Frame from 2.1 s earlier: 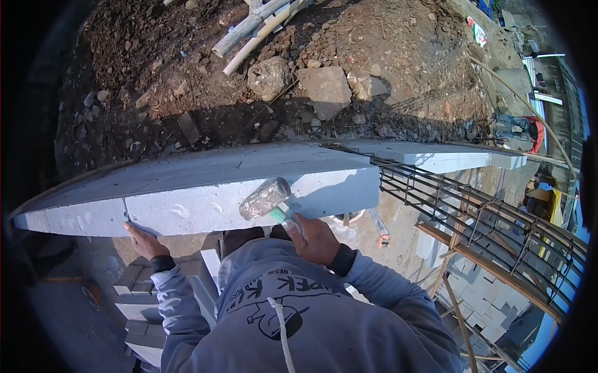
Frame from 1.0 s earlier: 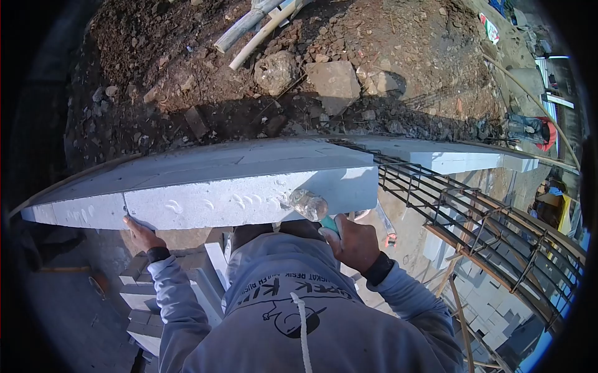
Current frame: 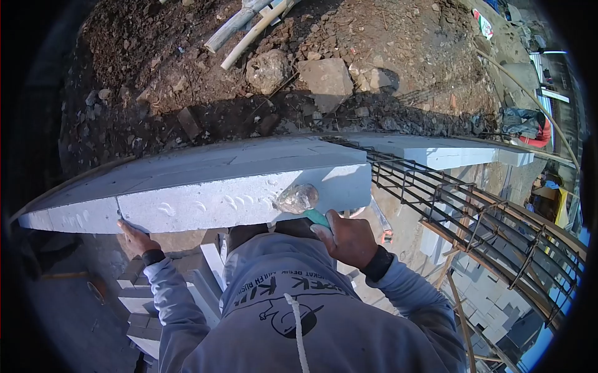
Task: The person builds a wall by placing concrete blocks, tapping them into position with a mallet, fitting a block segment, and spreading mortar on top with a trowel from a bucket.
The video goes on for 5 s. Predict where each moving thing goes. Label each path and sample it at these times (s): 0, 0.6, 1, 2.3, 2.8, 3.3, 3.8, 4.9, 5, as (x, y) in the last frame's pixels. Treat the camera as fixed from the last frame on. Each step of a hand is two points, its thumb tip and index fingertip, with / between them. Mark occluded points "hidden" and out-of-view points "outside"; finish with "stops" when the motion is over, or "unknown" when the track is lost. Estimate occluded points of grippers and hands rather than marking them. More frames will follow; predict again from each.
mallet with green handle: (315, 214) (314, 211) (309, 115) (330, 231) (310, 227) (309, 224) (290, 217) (296, 223) (296, 225)
left hand: (124, 221)/(121, 222) (271, 226)/(273, 208) (272, 223)/(274, 207) (272, 221)/(274, 207) (274, 223)/(264, 202) (214, 215)/(172, 202) unknown
right hand: (316, 231)/(330, 221) (321, 230)/(333, 220) (314, 124)/(329, 124) (333, 240)/(339, 232) (315, 235)/(320, 229) (315, 234)/(317, 227) (293, 227)/(299, 224) (300, 233)/(304, 227) (300, 234)/(303, 228)

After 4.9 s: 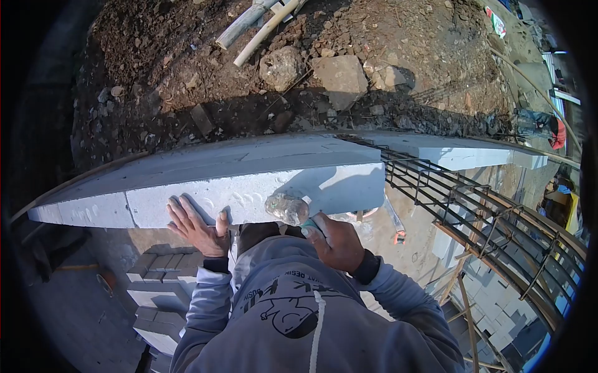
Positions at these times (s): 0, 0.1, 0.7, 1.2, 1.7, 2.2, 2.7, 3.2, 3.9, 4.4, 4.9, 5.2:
mallet with green handle: (306, 222) (306, 225) (408, 222) (380, 191) (385, 194) (389, 195) (388, 200) (390, 197) (391, 195) (386, 214) (380, 219) (378, 227)
right hand: (310, 233)/(314, 226) (309, 234)/(313, 227) (405, 229)/(397, 233) (375, 197)/(379, 193) (377, 200)/(380, 198) (384, 198)/(384, 199) (396, 189)/(385, 200) (397, 189)/(386, 200) (397, 189)/(387, 200) (392, 195)/(384, 209) (384, 212)/(377, 222) (383, 222)/(375, 232)

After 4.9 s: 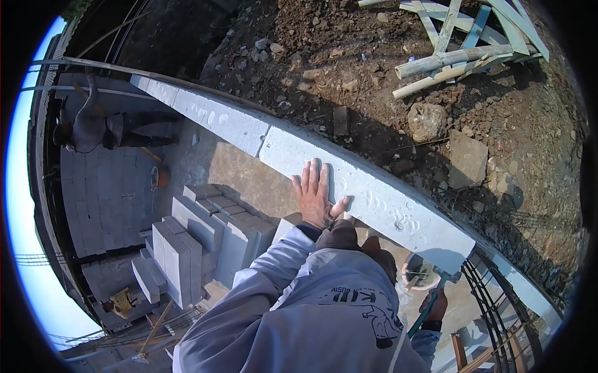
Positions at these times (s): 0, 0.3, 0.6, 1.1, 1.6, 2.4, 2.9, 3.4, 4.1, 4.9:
mallet with green handle: (437, 290) (431, 294) (421, 304) (389, 327) (381, 336) (391, 330) (392, 328) (369, 320) (326, 305) (343, 320)
right hand: (443, 287)/(433, 291) (437, 295)/(425, 299) (424, 303)/(414, 308) (386, 328)/(378, 330) (377, 337)/(370, 339) (384, 334)/(382, 335) (386, 333)/(381, 335) (362, 330)/(359, 329) (318, 310)/(317, 310) (330, 325)/(331, 324)

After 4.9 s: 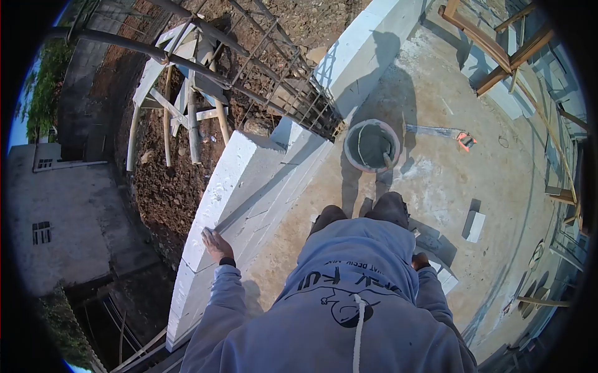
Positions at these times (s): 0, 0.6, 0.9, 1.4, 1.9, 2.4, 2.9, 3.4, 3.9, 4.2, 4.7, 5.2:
mallet with green handle: (414, 244) (432, 259) (440, 258) (448, 239) stops
small cut concrete block: (475, 227) (475, 227) (475, 227) (475, 227) (473, 222) (495, 184) (336, 183) (276, 147) (270, 135) (271, 133) (315, 161) (335, 189)
left hand: (216, 232)/(207, 228) (314, 181)/(310, 180) (345, 167)/(339, 170) (448, 189)/(438, 186) (453, 194)/(444, 191) (500, 203)/(482, 168) (352, 216)/(310, 184) (280, 187)/(238, 161) (284, 173)/(241, 144) (286, 171)/(244, 141) (328, 199)/(291, 165) (331, 176)/(326, 176)
right hand: (406, 263)/(408, 261) (426, 271)/(427, 276) (440, 259)/(435, 265) (460, 242)/(470, 242) (473, 221)/(483, 223) (506, 195)/(495, 177) (348, 195)/(343, 150) (283, 168)/(277, 121) (275, 158)/(271, 116) (277, 157)/(273, 119) (310, 170)/(327, 137) (371, 156)/(380, 154)

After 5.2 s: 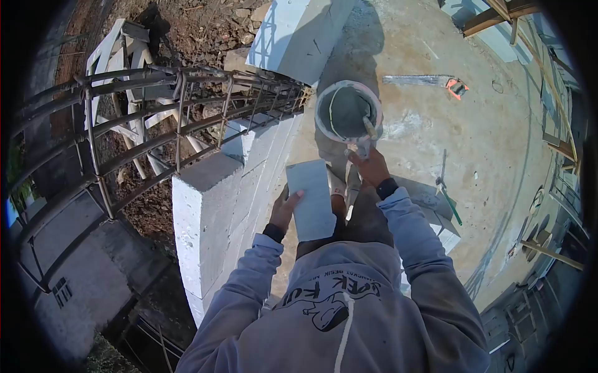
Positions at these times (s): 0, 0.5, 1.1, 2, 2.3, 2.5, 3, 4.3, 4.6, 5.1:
small cut concrete block: (310, 200) (326, 179) (325, 173) (321, 181) (316, 186) (311, 190) (309, 204) (285, 233) (281, 231) (279, 243)
mortar trowel: (367, 122) (365, 115) (351, 120) (343, 129) (343, 141) (345, 143) (356, 149) (227, 184) (262, 195) (268, 151)
left hand: (301, 195)/(297, 184) (306, 170)/(316, 173) (306, 167)/(317, 168) (308, 172)/(313, 176) (304, 178)/(310, 184) (302, 181)/(305, 190) (300, 196)/(300, 202) (273, 229)/(274, 229) (269, 228)/(270, 226) (267, 239)/(268, 238)
right hand: (348, 155)/(359, 144) (361, 126)/(373, 123) (354, 133)/(356, 133) (347, 140)/(349, 138) (349, 159)/(350, 156) (349, 160)/(350, 158) (382, 172)/(379, 163) (268, 224)/(263, 203) (293, 229)/(291, 210) (294, 161)/(293, 156)

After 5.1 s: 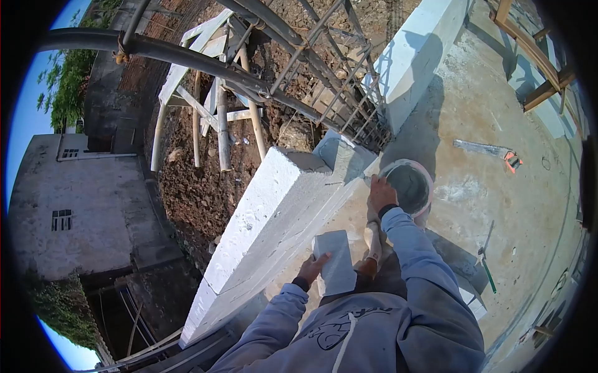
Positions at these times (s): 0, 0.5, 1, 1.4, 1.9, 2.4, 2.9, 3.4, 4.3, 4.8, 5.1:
small cut concrete block: (334, 263) (342, 251) (361, 225) (362, 194) (329, 170) (326, 169) (320, 156) (309, 143) (306, 144) (320, 148) (313, 146)
mortar trowel: (355, 170) (411, 201) (412, 184) stops
left hand: (327, 253)/(322, 256) (331, 242)/(332, 242) (368, 243)/(329, 217) (376, 233)/(324, 200) (265, 157)/(258, 141) (269, 124)/(176, 48) (289, 62)/(145, 35) (279, 49)/(193, 7) (279, 54)/(182, 14) (283, 59)/(177, 11) (275, 60)/(184, 12)
right hand: (376, 186)/(377, 181) (411, 226)/(418, 221) (380, 214)/(387, 196) (369, 225)/(389, 163) (332, 201)/(357, 149) (321, 193)/(352, 144) (313, 181)/(339, 130) (308, 176)/(337, 129) (326, 147)/(340, 131) (361, 151)/(362, 149) (337, 151)/(349, 137)

